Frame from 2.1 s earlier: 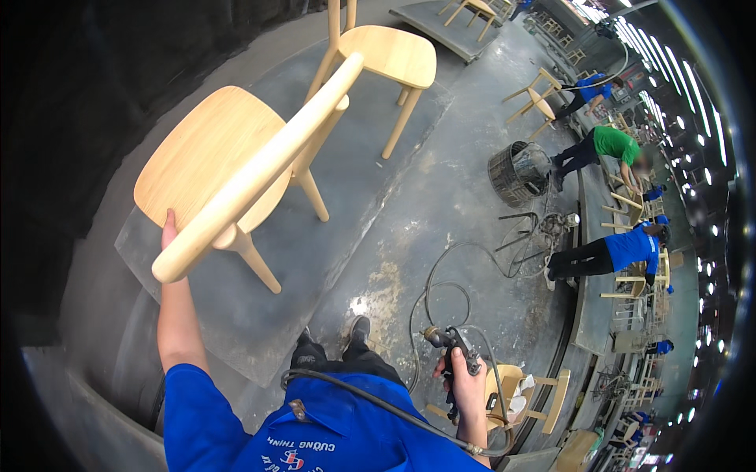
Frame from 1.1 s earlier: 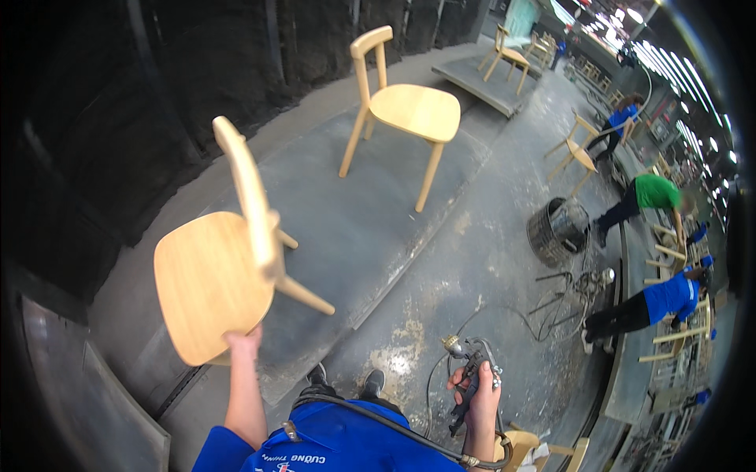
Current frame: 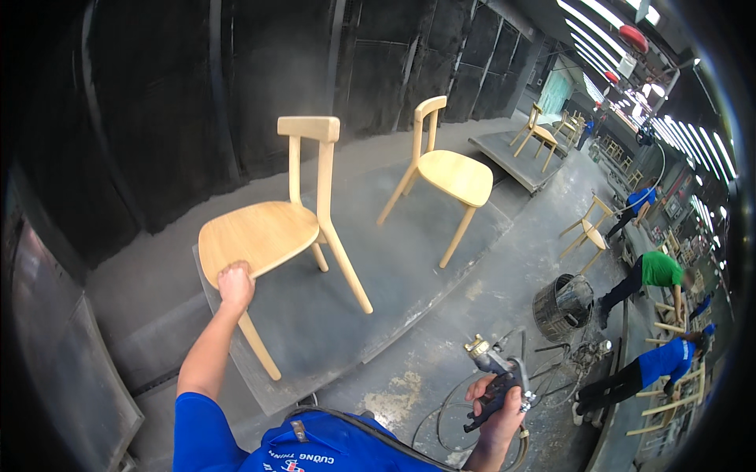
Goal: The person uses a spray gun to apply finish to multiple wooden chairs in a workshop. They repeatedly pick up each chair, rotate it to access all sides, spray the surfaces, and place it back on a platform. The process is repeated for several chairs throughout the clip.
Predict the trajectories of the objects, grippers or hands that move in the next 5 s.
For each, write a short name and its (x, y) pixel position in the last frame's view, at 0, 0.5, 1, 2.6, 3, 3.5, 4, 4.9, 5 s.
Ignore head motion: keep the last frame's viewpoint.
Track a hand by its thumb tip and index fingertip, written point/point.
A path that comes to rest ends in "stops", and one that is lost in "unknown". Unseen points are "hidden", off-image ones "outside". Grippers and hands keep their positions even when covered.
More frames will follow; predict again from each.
light wooden chair: (260, 238) (248, 219) (239, 198) (273, 190) (279, 190) (275, 193) (316, 233) (335, 243) (335, 243)
metal spray gun: (499, 372) (461, 406) (399, 340) (337, 328) (334, 302) (353, 353) (376, 364) (402, 388) (405, 387)
spray gun hose: (384, 437) (360, 424) (244, 387) (312, 390) (301, 365) (279, 383) (304, 374) (316, 425) (318, 427)
left hand: (250, 278)/(246, 271) (240, 255)/(228, 239) (265, 318)/(260, 319) (256, 311)/(250, 312) (255, 309)/(249, 311) (267, 315)/(260, 315) (315, 310)/(310, 310) (280, 389)/(274, 396) (279, 387)/(275, 395)
right hand: (516, 390)/(498, 366) (472, 400)/(457, 409) (414, 346)/(404, 342) (328, 328)/(331, 326) (327, 304)/(335, 299) (348, 352)/(350, 352) (376, 362)/(369, 366) (409, 383)/(395, 389) (412, 384)/(399, 389)

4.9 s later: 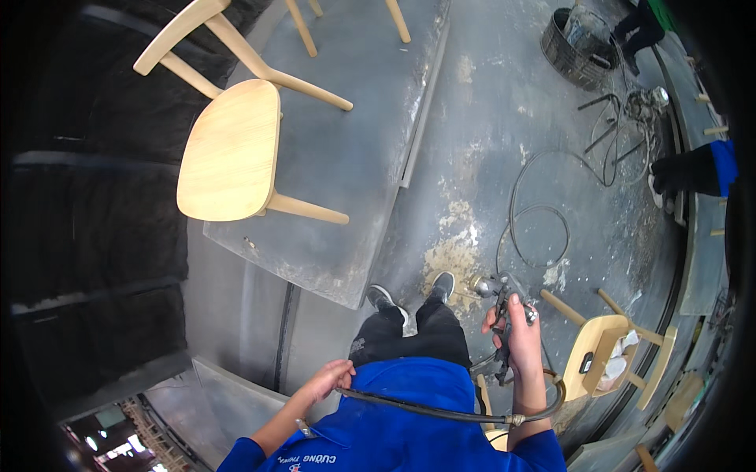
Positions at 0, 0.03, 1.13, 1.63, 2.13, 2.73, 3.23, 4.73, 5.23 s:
light wooden chair: (230, 151) (230, 151) (165, 169) (165, 197) (137, 215) (126, 183) (65, 233) (169, 116) (168, 88)
metal spray gun: (506, 301) (510, 298) (278, 106) outside outside (202, 46) hidden (484, 13) (522, 101)
spray gun hose: (425, 408) (429, 409) (264, 341) (297, 285) (324, 183) (298, 194) (101, 279) (406, 240) (423, 227)
left hand: (352, 362)/(354, 374) (350, 360)/(354, 371) (203, 201)/(218, 189) (210, 253)/(223, 241) (252, 247)/(259, 228) (278, 179)/(289, 166) (323, 164)/(339, 162) (280, 170)/(261, 135) (197, 148)/(185, 131)
right hand: (513, 290)/(495, 304) (519, 290)/(500, 302) (241, 162)/(319, 105) outside/(368, 30) outside (262, 67)/(165, 46) unknown

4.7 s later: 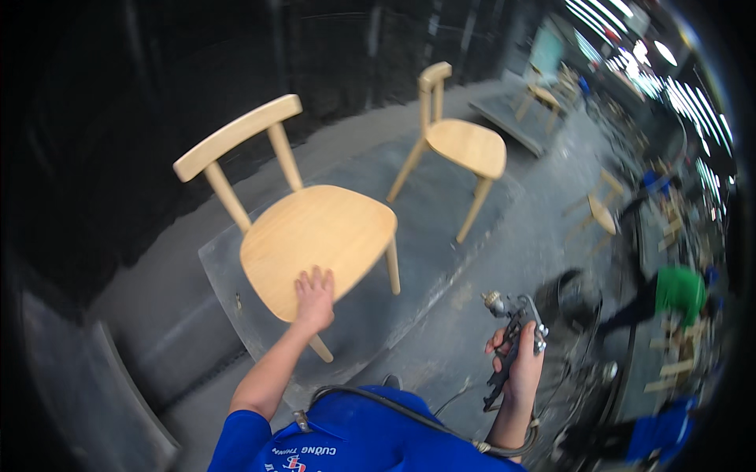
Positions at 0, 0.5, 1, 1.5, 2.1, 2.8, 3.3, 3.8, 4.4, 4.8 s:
light wooden chair: (317, 245) (306, 204) (294, 200) (261, 202) (259, 198) (284, 184) (323, 232) (354, 256) (347, 242) (347, 242)
metal spray gun: (516, 319) (507, 358) (516, 234) (503, 232) (437, 213) (429, 281) (452, 323) (508, 364) (491, 406) outside
spray gun hose: (408, 414) (408, 408) (499, 298) (501, 281) (470, 276) (450, 360) (440, 400) (471, 427) outside outside
left hand: (322, 307)/(327, 272) (281, 243)/(282, 221) (258, 242)/(256, 222) (227, 237)/(218, 229) (227, 232)/(221, 227) (243, 224)/(238, 210) (318, 291)/(324, 260) (338, 306)/(330, 295) (387, 456)/(391, 463) outside
right hand: (530, 319)/(507, 329) (519, 351)/(503, 359) (523, 224)/(512, 240) (512, 224)/(499, 242) (438, 208)/(434, 220) (436, 278)/(427, 291) (461, 313)/(451, 329) (523, 352)/(503, 367) (497, 402)/(487, 410) outside/(386, 470)

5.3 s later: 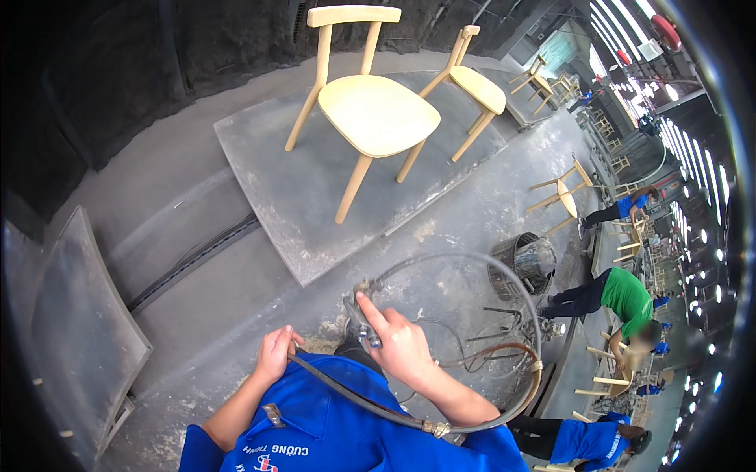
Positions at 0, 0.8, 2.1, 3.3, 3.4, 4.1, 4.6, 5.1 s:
metal spray gun: (365, 314) (491, 258) (517, 162) (402, 75) (390, 81) (284, 144) (345, 12) outside
spray gun hose: (360, 401) (389, 363) (431, 257) (382, 181) (384, 172) (322, 194) (317, 141) (515, 93)
left hand: (288, 327)/(300, 344) (315, 309)/(322, 328) (367, 216)/(368, 236) (308, 138)/(322, 161) (303, 139)/(317, 161) (221, 156)/(239, 173) (263, 139)/(281, 154) (447, 125)/(453, 131)
right hand: (372, 341)/(362, 294) (484, 261)/(485, 252) (512, 168)/(508, 170) (416, 98)/(404, 59) (408, 104)/(393, 67) (286, 153)/(288, 139) (339, 30)/(338, 1) outside

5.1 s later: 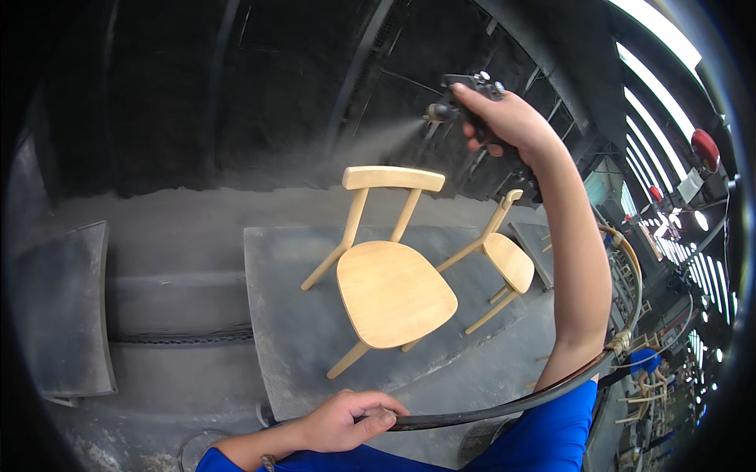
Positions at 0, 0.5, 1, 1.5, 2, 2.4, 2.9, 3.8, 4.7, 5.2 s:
metal spray gun: (475, 104) (586, 191) (576, 245) (551, 266) (530, 272) (518, 272) (519, 305) (311, 358) (213, 378) (171, 375)
spray gun hose: (490, 412) (505, 403) (537, 351) (550, 342) (541, 339) (532, 341) (516, 379) (355, 437) outside (135, 431)
left hand: (393, 417)/(408, 412) (431, 393)/(434, 402) (488, 357)/(487, 362) (513, 350)/(510, 349) (513, 344)/(508, 343) (502, 349)/(498, 345) (465, 381)/(464, 376) (300, 445)/(303, 442) unknown
right hand: (454, 90)/(461, 116) (588, 169)/(579, 186) (583, 241)/(571, 246) (559, 265)/(547, 269) (536, 272)/(526, 277) (523, 273)/(513, 276) (526, 312)/(511, 302) (312, 371)/(300, 347) (219, 384)/(213, 375) (174, 378)/(177, 376)

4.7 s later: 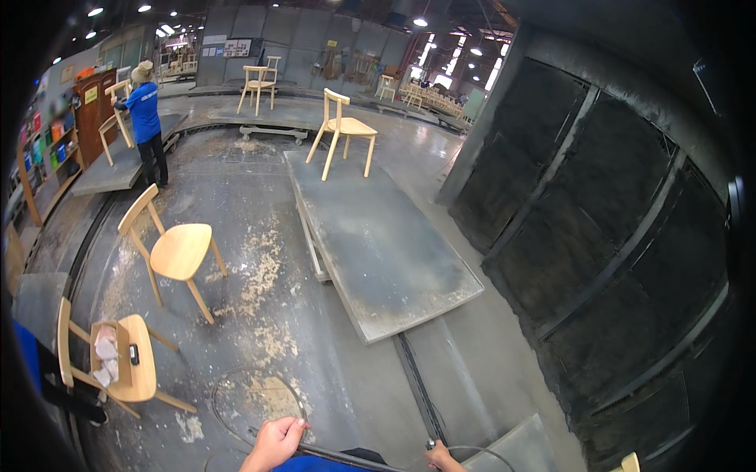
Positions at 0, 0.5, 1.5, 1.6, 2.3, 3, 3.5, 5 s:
metal spray gun: (431, 447) (400, 402) (355, 258) (353, 257) (350, 202) (344, 182) (339, 140) (317, 100)
spray gun hose: (354, 459) (362, 383) (311, 235) (309, 232) (317, 180) (298, 152) (301, 133) (292, 110)
left hand: (303, 422)/(304, 427) (316, 308)/(316, 322) (272, 174)/(273, 185) (273, 171)/(274, 182) (294, 132)/(295, 138) (294, 119)/(296, 124) (307, 125)/(305, 131) (347, 91)/(353, 97)
right hand: (430, 453)/(432, 446) (400, 406)/(400, 407) (354, 265)/(358, 268) (352, 263)/(356, 267) (345, 207)/(345, 207) (348, 179)/(339, 184) (341, 135)/(339, 143) (315, 95)/(316, 103)

